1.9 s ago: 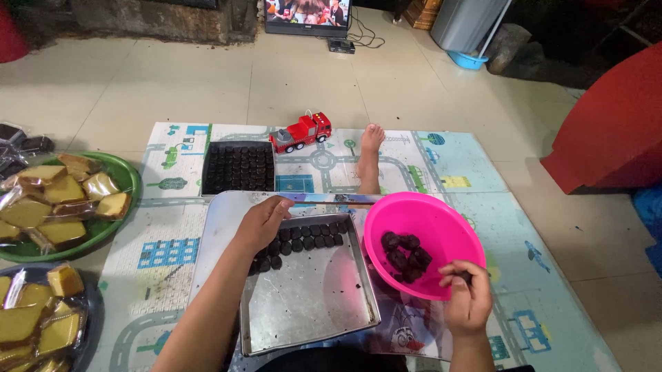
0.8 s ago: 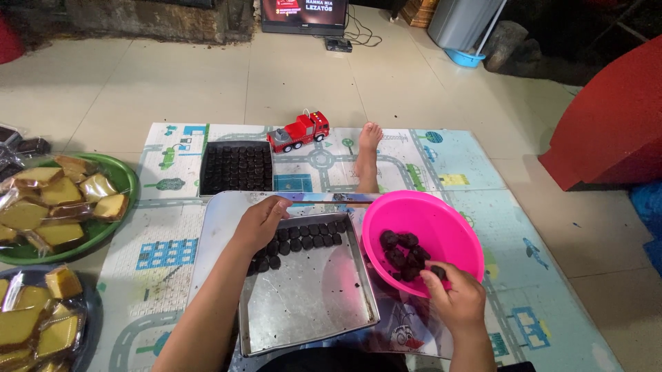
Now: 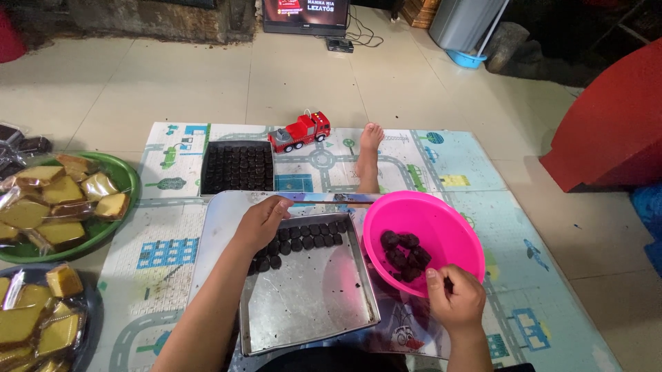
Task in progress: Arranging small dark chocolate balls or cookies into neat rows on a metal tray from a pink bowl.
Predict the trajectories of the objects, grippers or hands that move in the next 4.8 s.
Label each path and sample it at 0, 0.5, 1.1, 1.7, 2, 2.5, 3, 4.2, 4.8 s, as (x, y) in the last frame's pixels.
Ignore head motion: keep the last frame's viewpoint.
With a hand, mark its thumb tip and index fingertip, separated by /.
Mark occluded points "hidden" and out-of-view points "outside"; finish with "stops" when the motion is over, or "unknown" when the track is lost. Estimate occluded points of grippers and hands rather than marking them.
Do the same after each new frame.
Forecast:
pink plastic bowl: (424, 244) (422, 236) (420, 220) stops
dark chocolate dough piece: (448, 283) (433, 269) hidden hidden hidden hidden (343, 244) stops
left hand: (283, 203)/(290, 205) (282, 203)/(290, 205) (300, 219)/(301, 212) (335, 244)/(328, 248) (329, 239)/(326, 249) (336, 241)/(331, 250) stops
right hand: (434, 272)/(438, 285) (399, 277)/(430, 272) (372, 289)/(365, 273) (327, 247)/(330, 237) (330, 245)/(328, 230) (333, 247)/(330, 234) (330, 249)/(328, 236) (328, 251)/(329, 234) (332, 248)/(330, 240)

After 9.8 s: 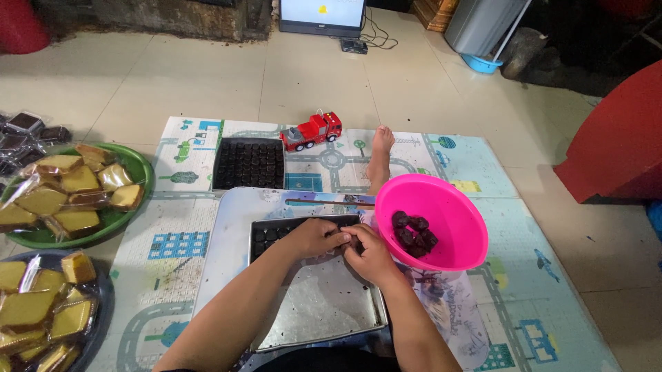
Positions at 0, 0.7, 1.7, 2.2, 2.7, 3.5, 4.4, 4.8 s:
dark chocolate dough piece: (357, 246) (355, 246) (342, 241) (344, 243) (343, 244) (340, 270) (334, 238) (334, 237)
left hand: (345, 236)/(331, 248) (347, 238)/(338, 250) (353, 323)/(365, 304) unknown
right hand: (349, 249)/(341, 231) (338, 250)/(345, 232) (340, 252)/(340, 237) (337, 252)/(340, 237) (338, 253)/(340, 238) (337, 281)/(340, 264) (314, 241)/(330, 228) (316, 239)/(320, 221)

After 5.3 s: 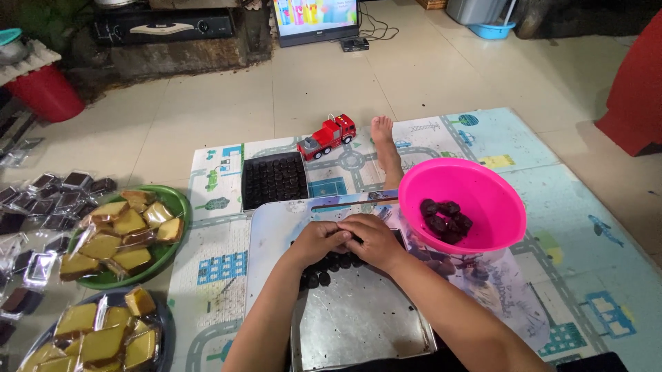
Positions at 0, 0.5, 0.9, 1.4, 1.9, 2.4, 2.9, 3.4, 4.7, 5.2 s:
dark chocolate dough piece: (355, 239) (356, 243) (355, 239) (357, 239) (355, 240) (356, 240) (356, 241) (344, 264) (330, 270) (330, 269)
left hand: (349, 232)/(349, 240) (349, 234)/(348, 241) (348, 231)/(345, 240) (347, 233)/(344, 243) (349, 232)/(348, 242) (347, 230)/(344, 240) (349, 233)/(341, 242) (315, 208)/(325, 203) (318, 204)/(334, 206) (318, 204)/(335, 205)
right hand: (343, 236)/(338, 221) (342, 241)/(336, 224) (345, 238)/(341, 225) (343, 244)/(343, 225) (343, 240)/(340, 226) (342, 244)/(342, 223) (342, 245)/(342, 228) (339, 275)/(341, 256) (335, 276)/(333, 266) (368, 252)/(366, 246)

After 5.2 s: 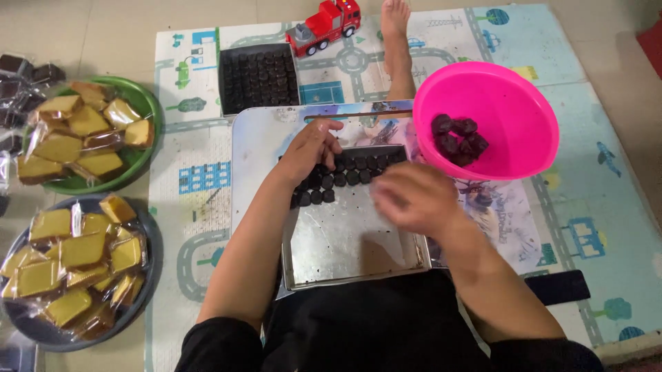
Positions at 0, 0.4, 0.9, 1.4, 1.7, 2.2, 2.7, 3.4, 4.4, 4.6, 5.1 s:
pink plastic bowl: (486, 121) (486, 121) (496, 154) (488, 158) stops
dark chocolate dough piece: hidden hidden hidden hidden hidden hidden (473, 144) (463, 168) (467, 165) (466, 165) (482, 154)
right hand: (376, 187)/(375, 180) (457, 197)/(461, 183) (456, 193)/(467, 165) (459, 168)/(461, 151) (452, 166)/(458, 148) (455, 164)/(458, 142) (479, 155)/(475, 141) (475, 176)/(468, 169) (473, 180)/(469, 171) (472, 183)/(467, 173) (478, 162)/(468, 146)

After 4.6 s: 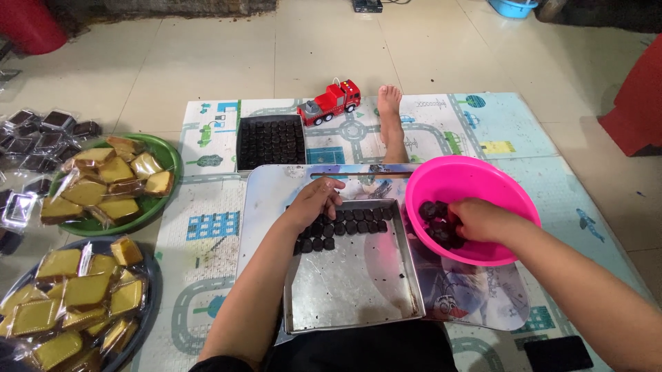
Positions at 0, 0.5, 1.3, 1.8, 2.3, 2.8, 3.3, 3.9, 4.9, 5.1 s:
dark chocolate dough piece: (454, 218) (466, 207) (503, 234) hidden hidden hidden hidden hidden hidden hidden
right hand: (461, 234)/(456, 225) (463, 214)/(453, 200) (487, 228)/(492, 215) (507, 226)/(510, 244) (511, 227)/(509, 213) (499, 231)/(496, 245) (502, 229)/(497, 218) (508, 241)/(494, 231) (500, 231)/(488, 216) (503, 226)/(493, 220)

